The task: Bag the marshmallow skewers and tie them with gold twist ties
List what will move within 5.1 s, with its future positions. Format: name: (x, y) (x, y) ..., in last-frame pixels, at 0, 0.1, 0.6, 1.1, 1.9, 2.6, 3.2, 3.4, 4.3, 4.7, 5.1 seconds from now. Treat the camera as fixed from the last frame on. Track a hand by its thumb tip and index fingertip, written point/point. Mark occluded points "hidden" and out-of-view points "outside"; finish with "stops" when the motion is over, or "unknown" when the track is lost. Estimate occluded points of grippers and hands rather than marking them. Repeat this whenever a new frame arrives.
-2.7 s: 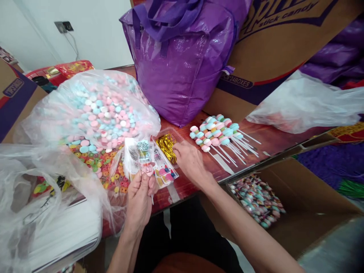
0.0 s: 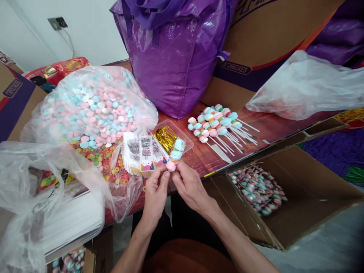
bagged marshmallow skewer: (176, 154) (178, 156) (172, 152) (174, 151) (161, 157) (178, 164) hidden hidden hidden hidden hidden
gold twist tie: (170, 171) (172, 174) (171, 171) (174, 170) (171, 177) (188, 186) hidden hidden hidden hidden hidden
printed clear candy bag: hidden hidden hidden hidden hidden hidden (132, 148) (131, 148) (166, 168) (172, 165) (163, 161)
left hand: (172, 172)/(172, 171) (172, 172)/(172, 171) (172, 172)/(168, 171) (177, 173)/(172, 169) (153, 161)/(169, 168) (179, 178)/(181, 177) (143, 162)/(141, 158) (140, 159)/(137, 157) (171, 162)/(169, 170) (172, 158)/(164, 164) (160, 154)/(158, 160)
right hand: (174, 173)/(171, 175) (172, 173)/(173, 177) (181, 176)/(169, 174) (178, 173)/(173, 176) (175, 175)/(175, 183) (190, 189)/(188, 189) (199, 182)/(193, 181) (176, 186)/(172, 188) (186, 164)/(186, 180) (210, 152)/(206, 166) (229, 142)/(224, 143)

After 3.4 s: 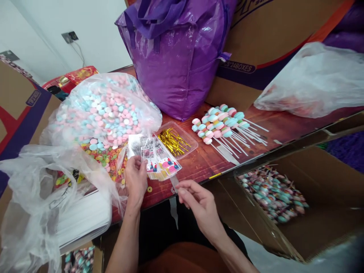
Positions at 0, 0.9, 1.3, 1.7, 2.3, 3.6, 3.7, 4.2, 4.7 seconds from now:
printed clear candy bag: (136, 149) (170, 169) (176, 166) (167, 162) (161, 162) (158, 156) (158, 157) (164, 158) (166, 160)
marshmallow skewer: hidden hidden hidden (218, 135) (204, 150) (188, 171) (184, 171) (172, 166) (170, 163)
left hand: (145, 161)/(142, 159) (173, 163)/(172, 171) (175, 159)/(168, 165) (163, 155)/(162, 161) (154, 156)/(155, 160) (159, 155)/(157, 155) (161, 157)/(159, 155) (171, 160)/(171, 159) (174, 163)/(175, 162)
right hand: (179, 187)/(176, 189) (189, 165)/(190, 181) (214, 153)/(211, 168) (236, 142)/(230, 144) (232, 165)/(227, 168) (217, 180)/(214, 185) (213, 181)/(210, 186) (190, 184)/(188, 192) (183, 179)/(183, 190)

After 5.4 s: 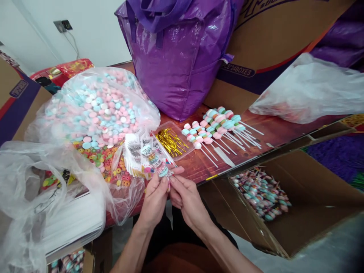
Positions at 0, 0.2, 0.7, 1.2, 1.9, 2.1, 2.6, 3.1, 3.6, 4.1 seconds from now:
printed clear candy bag: (155, 158) (138, 161) (146, 152) (158, 150) (177, 156) (179, 157) (174, 152) (177, 157) (193, 167) (283, 171)
marshmallow skewer: (156, 161) (140, 163) (146, 154) (158, 153) (177, 157) (179, 158) (173, 155) (177, 158) (193, 170) (283, 172)
gold twist tie: hidden hidden hidden (176, 157) (172, 175) (175, 176) (175, 175) (179, 180) (194, 187) (261, 193)
left hand: (168, 176)/(172, 171) (152, 174)/(152, 179) (151, 168)/(146, 171) (160, 165)/(155, 166) (172, 172)/(166, 179) (176, 172)/(172, 175) (175, 169)/(169, 171) (174, 167)/(180, 173) (193, 185)/(197, 186) (159, 166)/(159, 156)
right hand: (170, 177)/(172, 190) (158, 178)/(160, 193) (185, 146)/(181, 148) (184, 159)/(183, 160) (175, 173)/(175, 176) (176, 174)/(173, 174) (182, 174)/(171, 173) (184, 175)/(182, 182) (201, 189)/(194, 190) (252, 195)/(250, 196)

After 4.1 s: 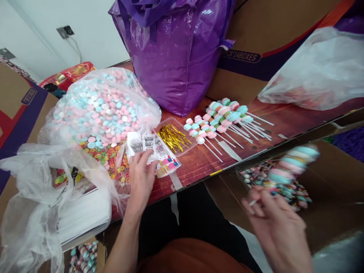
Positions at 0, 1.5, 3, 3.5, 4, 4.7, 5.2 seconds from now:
printed clear candy bag: hidden (172, 165) (157, 154) (167, 161) (162, 155) (133, 161) (144, 149)
marshmallow skewer: (194, 133) (194, 133) (190, 173) (176, 167) (164, 157) (136, 162) (145, 151)
left hand: (159, 163)/(159, 153) (171, 160)/(164, 162) (155, 154)/(155, 155) (168, 158)/(167, 160) (175, 163)/(174, 159) (151, 170)/(155, 169) (150, 162)/(148, 166)
right hand: (258, 190)/(256, 190) (195, 163)/(199, 180) (220, 187)/(214, 188) (194, 180)/(191, 186) (186, 180)/(189, 193) (163, 165)/(165, 178) (169, 135)/(168, 138)

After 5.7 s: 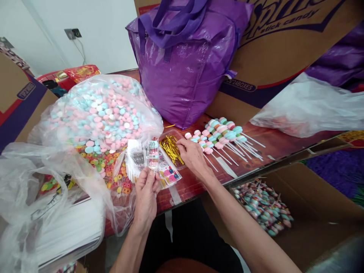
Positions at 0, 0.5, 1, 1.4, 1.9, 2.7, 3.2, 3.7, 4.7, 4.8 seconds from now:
printed clear candy bag: (153, 155) (164, 152) (158, 149) (174, 155) (188, 164) (185, 161) (195, 195) (267, 180) hidden hidden
marshmallow skewer: (153, 156) (164, 154) (158, 150) (174, 155) (187, 165) (185, 162) (195, 195) (267, 181) hidden hidden
gold twist tie: (177, 143) (162, 166) (148, 164) (161, 171) (178, 180) (183, 183) (198, 202) (252, 200) hidden hidden
left hand: (157, 171)/(153, 172) (165, 169)/(159, 168) (158, 162)/(154, 165) (168, 167)/(164, 175) (180, 178)/(178, 179) (187, 183)/(179, 180) (187, 191)/(194, 214) (160, 171)/(161, 163) (183, 179)/(178, 179) (184, 179)/(181, 182)
right hand: (180, 146)/(174, 145) (171, 168)/(168, 175) (174, 154)/(168, 151) (171, 172)/(170, 177) (182, 179)/(180, 184) (190, 186)/(184, 188) (205, 200)/(203, 207) (249, 205)/(244, 202) (188, 184)/(190, 197) (192, 183)/(197, 199)

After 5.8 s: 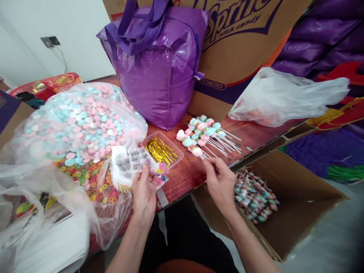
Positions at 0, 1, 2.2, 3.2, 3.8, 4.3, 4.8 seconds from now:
printed clear candy bag: (149, 174) (145, 167) (145, 165) (149, 164) (149, 165) (151, 167) (154, 168)
marshmallow skewer: (189, 144) (187, 181) (183, 184) (168, 182) (167, 183) (165, 181) (159, 174)
left hand: (147, 162)/(146, 168) (147, 165)/(145, 173) (149, 166)/(146, 171) (157, 170)/(159, 171) (157, 170)/(160, 172) (159, 172)/(162, 173) (166, 175)/(171, 180)
right hand: (206, 161)/(203, 164) (215, 199)/(212, 202) (213, 203)/(208, 203) (190, 200)/(185, 206) (188, 202)/(182, 205) (181, 200)/(179, 210) (173, 191)/(171, 199)

